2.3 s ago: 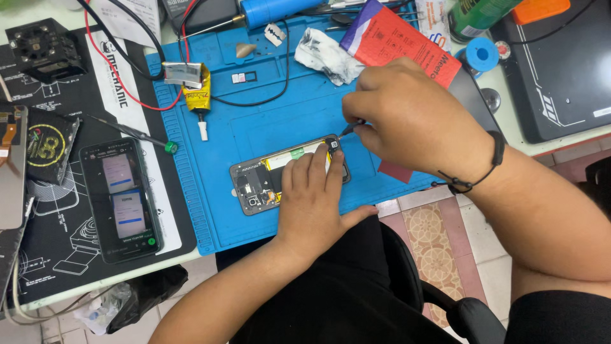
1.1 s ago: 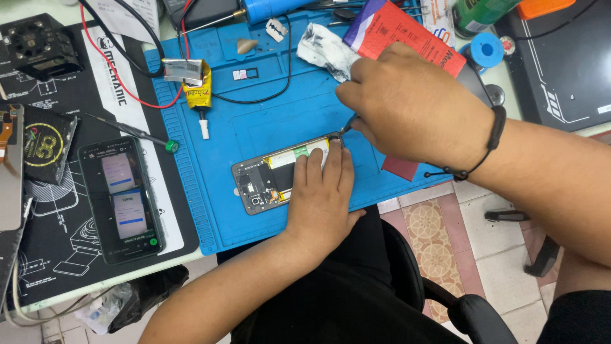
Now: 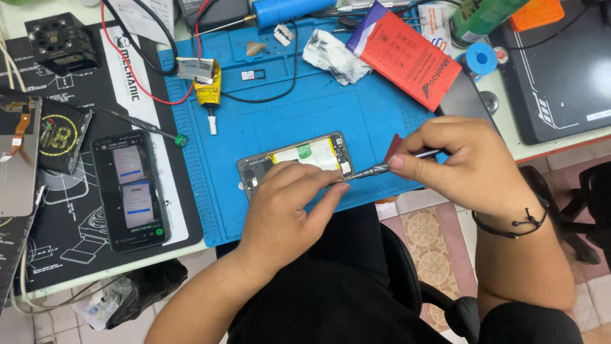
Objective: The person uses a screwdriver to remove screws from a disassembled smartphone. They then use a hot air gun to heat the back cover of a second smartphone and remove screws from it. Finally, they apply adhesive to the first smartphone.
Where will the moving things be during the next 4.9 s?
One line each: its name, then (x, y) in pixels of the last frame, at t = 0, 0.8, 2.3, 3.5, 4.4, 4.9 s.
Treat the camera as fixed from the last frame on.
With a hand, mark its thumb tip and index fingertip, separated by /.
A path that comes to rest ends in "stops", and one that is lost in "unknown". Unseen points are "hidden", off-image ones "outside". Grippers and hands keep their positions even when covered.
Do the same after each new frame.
silver and black precision screwdriver: (391, 165) (381, 177) (351, 120) (340, 119) (379, 120) (394, 177)
left hand: (341, 189)/(337, 178) (327, 183)/(325, 181) (371, 222)/(345, 159) (361, 209)/(344, 164) (352, 196)/(338, 168) (340, 202)/(335, 189)
right hand: (396, 166)/(400, 158) (384, 180)/(392, 175) (356, 121)/(355, 111) (337, 125)/(351, 95) (377, 121)/(388, 110) (403, 170)/(408, 169)

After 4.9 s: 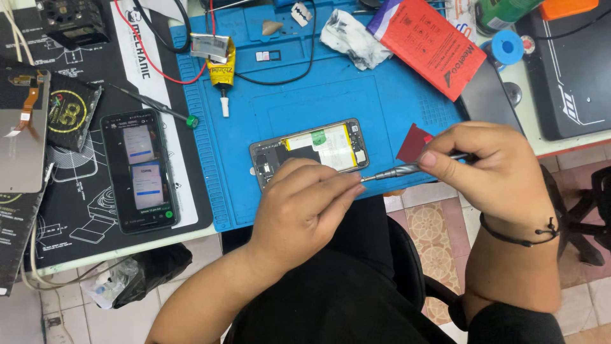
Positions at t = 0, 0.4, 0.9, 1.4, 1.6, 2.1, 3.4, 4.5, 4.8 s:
silver and black precision screwdriver: (412, 168) (407, 178) (407, 182) (406, 190) (410, 193) (413, 199) (414, 145) (381, 134) (376, 141)
left hand: (358, 192)/(353, 179) (350, 194)/(344, 186) (348, 197)/(343, 191) (352, 208)/(345, 202) (357, 207)/(348, 201) (356, 217)/(350, 209) (373, 205)/(360, 141) (370, 222)/(370, 162) (371, 219)/(368, 163)
right hand: (423, 161)/(427, 160) (418, 169)/(417, 172) (419, 180)/(424, 177) (417, 183)/(422, 184) (422, 193)/(431, 187) (422, 199)/(430, 189) (425, 152)/(436, 137) (381, 145)/(396, 121) (383, 144)/(401, 124)

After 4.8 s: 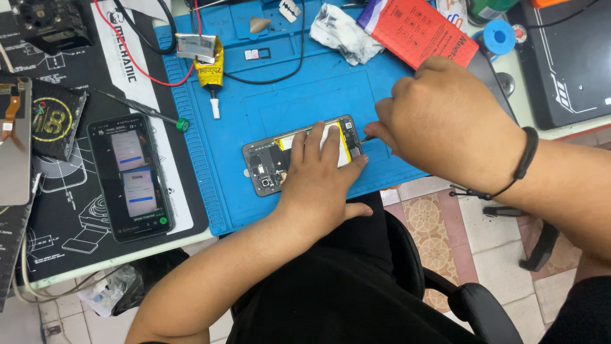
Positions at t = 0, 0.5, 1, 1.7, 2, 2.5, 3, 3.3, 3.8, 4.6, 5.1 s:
silver and black precision screwdriver: (370, 137) (369, 134) (394, 129) (413, 178) (409, 182) (398, 180) (386, 181) (393, 186) (400, 153) (371, 154) (371, 155)
left hand: (368, 215)/(363, 159) (368, 213)/(363, 159) (355, 177)/(343, 144) (362, 191)/(357, 183) (357, 196)/(355, 184) (337, 180)/(342, 174) (330, 179)/(337, 171) (340, 186)/(342, 178) (353, 215)/(349, 148) (352, 212)/(353, 152) (351, 214)/(352, 154)
right hand: (378, 139)/(394, 119) (374, 146)/(383, 118) (397, 147)/(404, 125) (415, 192)/(425, 167) (414, 195)/(424, 172) (401, 191)/(412, 172) (393, 185)/(400, 172) (401, 182)/(405, 186) (410, 158)/(418, 149) (381, 152)/(385, 137) (376, 165)/(398, 141)

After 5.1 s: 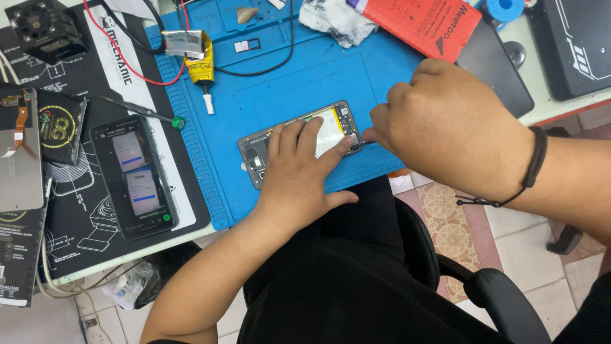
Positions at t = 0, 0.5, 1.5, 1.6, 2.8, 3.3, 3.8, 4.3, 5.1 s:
silver and black precision screwdriver: (368, 140) (370, 140) (411, 168) (412, 167) (393, 167) (380, 171) (384, 160) (390, 137) (365, 140)
left hand: (353, 202)/(350, 141) (353, 200)/(350, 141) (356, 181)/(354, 169) (348, 176)/(349, 162) (329, 172)/(331, 162) (330, 173)/(330, 162) (332, 166)/(330, 156) (340, 173)/(336, 167) (343, 185)/(340, 177)
right hand: (374, 151)/(395, 125) (373, 149)/(391, 126) (413, 180)/(430, 155) (414, 179)/(430, 156) (395, 176)/(407, 161) (387, 172)/(390, 170) (393, 162)/(396, 155) (398, 145)/(403, 130) (365, 141)/(366, 122)

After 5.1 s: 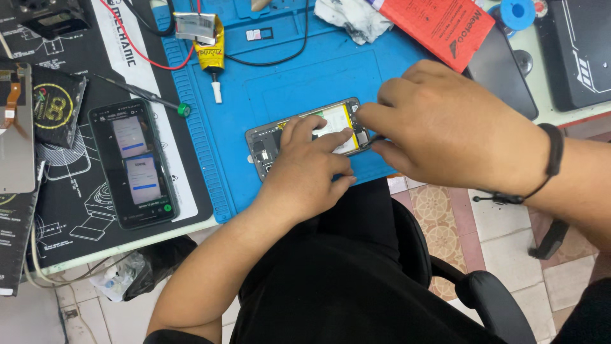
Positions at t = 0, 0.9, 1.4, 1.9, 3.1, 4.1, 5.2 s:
silver and black precision screwdriver: (376, 139) (374, 144) (353, 197) (350, 203) (347, 207) (290, 153) (276, 158)
left hand: (349, 183)/(346, 175) (284, 184)/(274, 176) (303, 209)/(293, 204) (313, 217)/(304, 213) (315, 214)/(305, 213) (290, 176)/(230, 126) (289, 178)/(229, 130)
right hand: (376, 140)/(379, 121) (387, 151)/(397, 137) (371, 209)/(379, 183) (363, 216)/(369, 190) (365, 219)/(363, 199) (303, 161)/(296, 143) (305, 148)/(281, 137)

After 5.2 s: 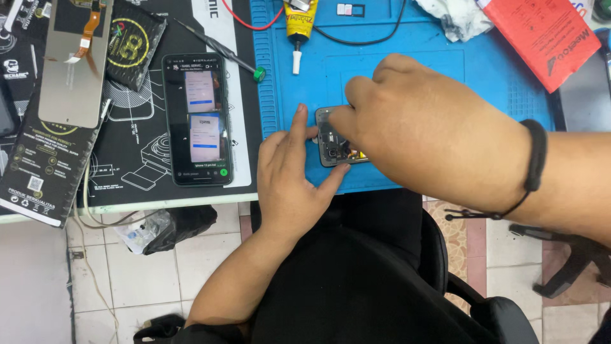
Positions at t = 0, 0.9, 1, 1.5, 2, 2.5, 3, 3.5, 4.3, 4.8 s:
silver and black precision screwdriver: (347, 144) (399, 61) (388, 69) (381, 58) stops
dark gray phone back cover: (6, 107) (6, 107) (6, 107) (6, 107) outside outside outside outside (304, 119) (247, 129)
left hand: (343, 167)/(299, 105) (350, 165)/(306, 107) (354, 163)/(310, 105) (46, 115)/(2, 95) (24, 94)/outside (44, 90)/outside (19, 73)/outside outside (229, 222)/(208, 66) (215, 121)/(267, 95)
right hand: (380, 140)/(357, 123) (415, 69)/(410, 54) (404, 76)/(401, 63) (473, 110)/(479, 102) (503, 122)/(499, 121) (489, 128)/(487, 128) (483, 132)/(482, 134) (477, 139)/(478, 140) (381, 153)/(373, 134) outside

